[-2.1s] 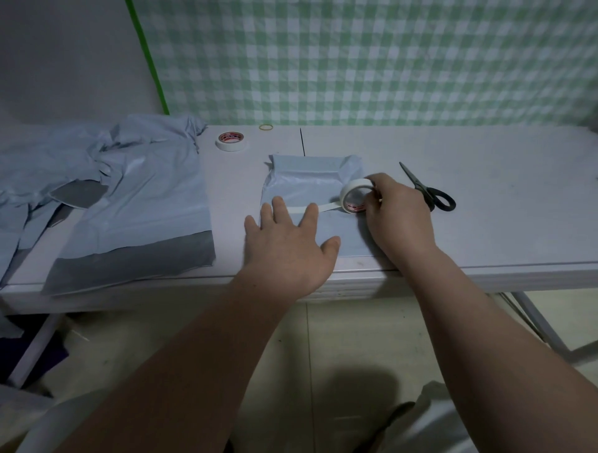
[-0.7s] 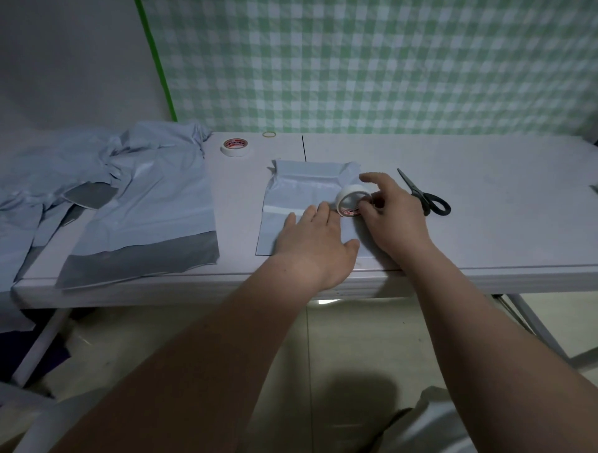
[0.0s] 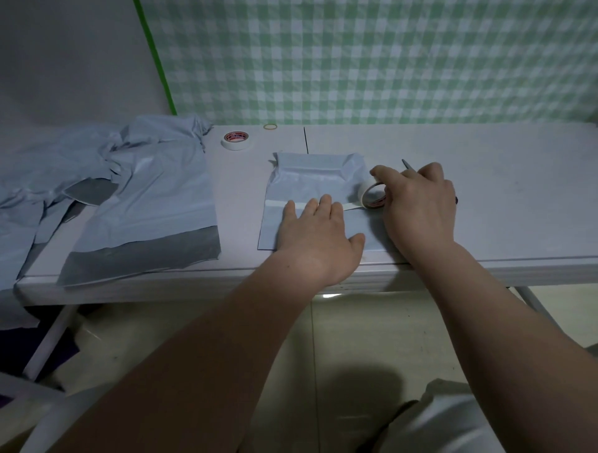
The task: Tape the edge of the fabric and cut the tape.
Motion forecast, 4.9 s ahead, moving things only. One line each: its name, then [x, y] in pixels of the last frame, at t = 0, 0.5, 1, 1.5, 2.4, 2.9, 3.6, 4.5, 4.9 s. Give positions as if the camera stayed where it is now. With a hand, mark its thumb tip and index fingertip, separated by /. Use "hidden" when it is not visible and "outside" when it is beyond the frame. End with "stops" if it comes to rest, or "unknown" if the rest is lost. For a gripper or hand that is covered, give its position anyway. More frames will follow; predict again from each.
white tape roll: [373, 193] [371, 192] [370, 192] [366, 194] [370, 192] [390, 193] [386, 191] [396, 191] [397, 189]
left hand: [358, 228]/[337, 195] [369, 227]/[353, 196] [369, 224]/[353, 194] [337, 214]/[326, 196] [366, 224]/[352, 206] [371, 225]/[353, 218] [382, 219]/[368, 199] [387, 227]/[364, 197] [385, 221]/[377, 201]
right hand: [402, 194]/[382, 178] [387, 189]/[381, 160] [378, 190]/[375, 167] [389, 194]/[369, 171] [391, 199]/[377, 170] [420, 193]/[400, 167] [402, 192]/[395, 167] [422, 190]/[409, 163] [420, 186]/[412, 175]

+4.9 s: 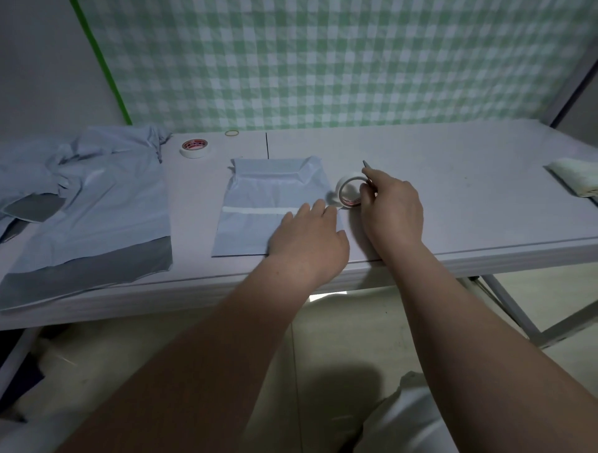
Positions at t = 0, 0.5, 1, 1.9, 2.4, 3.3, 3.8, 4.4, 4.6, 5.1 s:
white tape roll: [352, 191] [348, 192] [342, 189] [319, 181] [313, 179] [311, 181] [309, 181] [308, 178] [308, 175] [222, 162]
black-handled scissors: [366, 165] [366, 165] [366, 165] [387, 173] [366, 222] [348, 220] [348, 226] [389, 206] [384, 209] [407, 215]
left hand: [339, 223]/[333, 202] [340, 222]/[335, 200] [338, 192]/[330, 169] [310, 179]/[316, 183] [305, 189]/[308, 184] [297, 180]/[304, 185] [297, 179]/[302, 186] [296, 175]/[304, 183] [303, 181]/[308, 181] [223, 163]/[225, 181]
right hand: [373, 186]/[366, 176] [364, 190]/[356, 168] [356, 185]/[355, 164] [382, 191]/[393, 208] [367, 206]/[360, 249] [344, 203]/[342, 234] [341, 208]/[347, 238] [367, 205]/[381, 232] [385, 212]/[400, 229] [316, 190]/[326, 185]

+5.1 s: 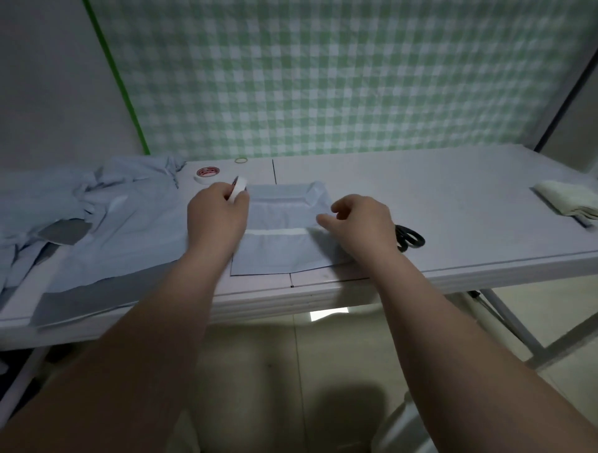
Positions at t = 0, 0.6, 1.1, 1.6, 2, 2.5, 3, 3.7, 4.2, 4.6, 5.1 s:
white tape roll: [238, 189] [207, 219] stops
left hand: [239, 190]/[240, 206] [301, 213]/[309, 203] [319, 222]/[328, 220] [291, 230]/[288, 241] [283, 241]/[286, 225] [325, 218]/[332, 215] [337, 214]/[335, 220] [332, 217]/[327, 222] [335, 217]/[333, 223] [337, 220]/[331, 226] [325, 218]/[330, 224]
right hand: [323, 213]/[331, 207] [336, 217]/[333, 220] [346, 218]/[340, 218] [355, 219]/[340, 216] [345, 211]/[347, 219] [343, 228]/[338, 219] [344, 222]/[344, 213] [346, 223]/[346, 213] [343, 225]/[345, 214] [347, 225]/[345, 217] [340, 217]/[337, 218]

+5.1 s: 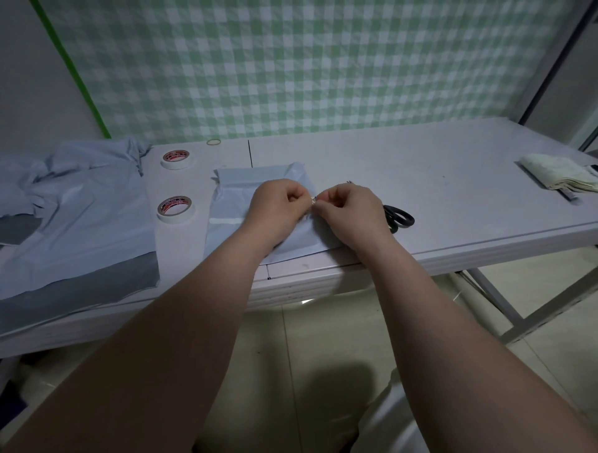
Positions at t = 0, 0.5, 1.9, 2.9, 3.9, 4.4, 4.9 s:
pale blue plastic fabric piece: [243, 209] [243, 209] [262, 208] [272, 206] [273, 213] [272, 213] [283, 195]
left hand: [304, 202]/[309, 208] [311, 208]/[316, 214] [214, 214]/[224, 195] [229, 218]/[239, 199] [229, 227]/[236, 203] [233, 229]/[245, 206] [242, 198]/[254, 176]
right hand: [320, 200]/[317, 202] [343, 199]/[335, 207] [312, 199]/[330, 202] [323, 209]/[332, 212] [321, 208]/[335, 212] [322, 207]/[334, 213] [330, 181]/[328, 188]

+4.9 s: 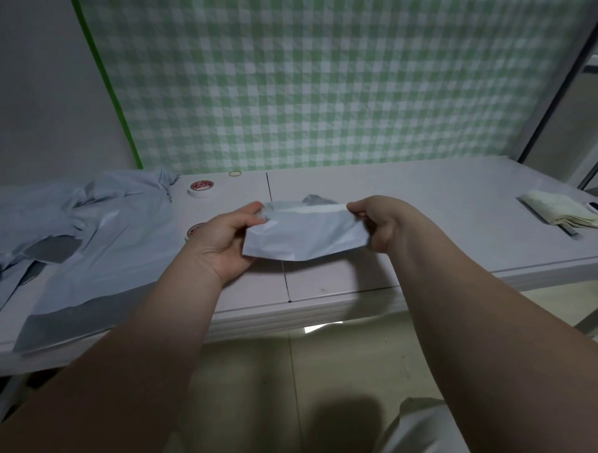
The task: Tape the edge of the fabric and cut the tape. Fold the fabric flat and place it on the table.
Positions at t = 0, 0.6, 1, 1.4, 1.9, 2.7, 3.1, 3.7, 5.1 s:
pale blue plastic fabric piece: [305, 224] [419, 162] [430, 187] [421, 193] stops
pale blue plastic fabric piece: [112, 257] [112, 257] [112, 257] [112, 257] [112, 257] [112, 257] [157, 241] [165, 228] [275, 270]
left hand: [267, 226]/[278, 206] [397, 158]/[393, 146] [406, 194]/[422, 179] [408, 190]/[400, 175] [413, 207]/[389, 188] [186, 198]/[196, 184] [82, 272]/[78, 260] [74, 219]/[77, 209] [249, 255]/[249, 236]
right hand: [345, 212]/[344, 218] [447, 167]/[448, 164] [461, 180]/[473, 189] [437, 178]/[440, 179] [419, 190]/[439, 185] [262, 186]/[255, 197] [165, 240]/[170, 240] [167, 222]/[172, 228] [320, 256]/[309, 250]

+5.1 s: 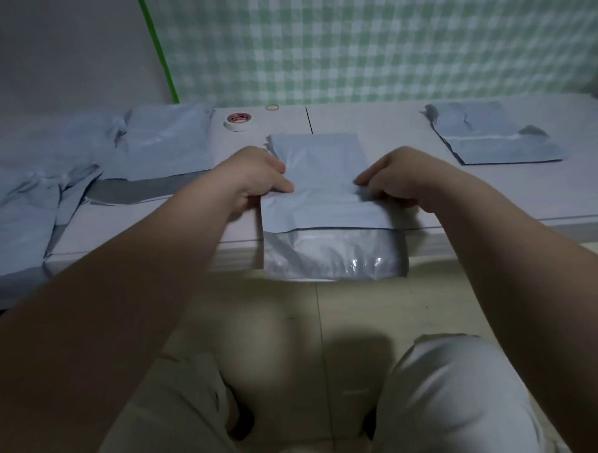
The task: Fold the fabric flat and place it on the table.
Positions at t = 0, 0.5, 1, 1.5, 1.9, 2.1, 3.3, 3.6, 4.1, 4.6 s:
pale blue plastic fabric piece: [325, 201] [328, 198] [328, 198] [328, 198] [328, 198] [329, 198] [330, 187] [330, 178] [325, 177] [324, 176]
left hand: [293, 188]/[293, 169] [317, 177]/[326, 140] [324, 164]/[331, 145] [306, 208]/[326, 190] [272, 267]/[308, 208] [289, 248]/[305, 211] [288, 206]/[284, 220] [285, 181]/[269, 205] [273, 189]/[269, 198] [277, 196]/[271, 183]
right hand: [368, 193]/[356, 186] [313, 153]/[317, 133] [329, 153]/[327, 147] [346, 196]/[338, 182] [373, 284]/[354, 205] [377, 265]/[363, 206] [383, 219]/[370, 208] [383, 182]/[394, 205] [380, 183]/[390, 205] [378, 178]/[385, 191]

